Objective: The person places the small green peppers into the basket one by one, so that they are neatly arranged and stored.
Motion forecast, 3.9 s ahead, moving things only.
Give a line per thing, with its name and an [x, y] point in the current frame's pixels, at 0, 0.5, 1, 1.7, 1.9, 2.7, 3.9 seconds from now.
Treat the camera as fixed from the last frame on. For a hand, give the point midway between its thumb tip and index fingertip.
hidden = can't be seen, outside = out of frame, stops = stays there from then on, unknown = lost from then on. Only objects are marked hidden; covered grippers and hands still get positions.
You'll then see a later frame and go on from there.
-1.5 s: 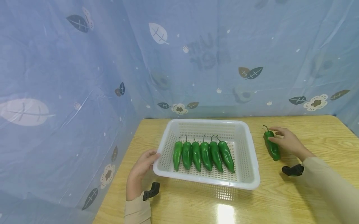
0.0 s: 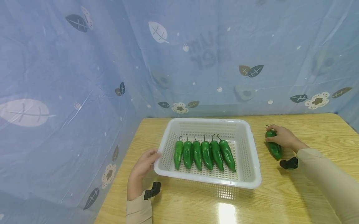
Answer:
green pepper: [273, 145] [275, 145] [274, 141] [269, 133] [266, 131] [244, 133] [235, 150]
right hand: [268, 135] [270, 134] [268, 130] [262, 120] [259, 118] [237, 121] [229, 137]

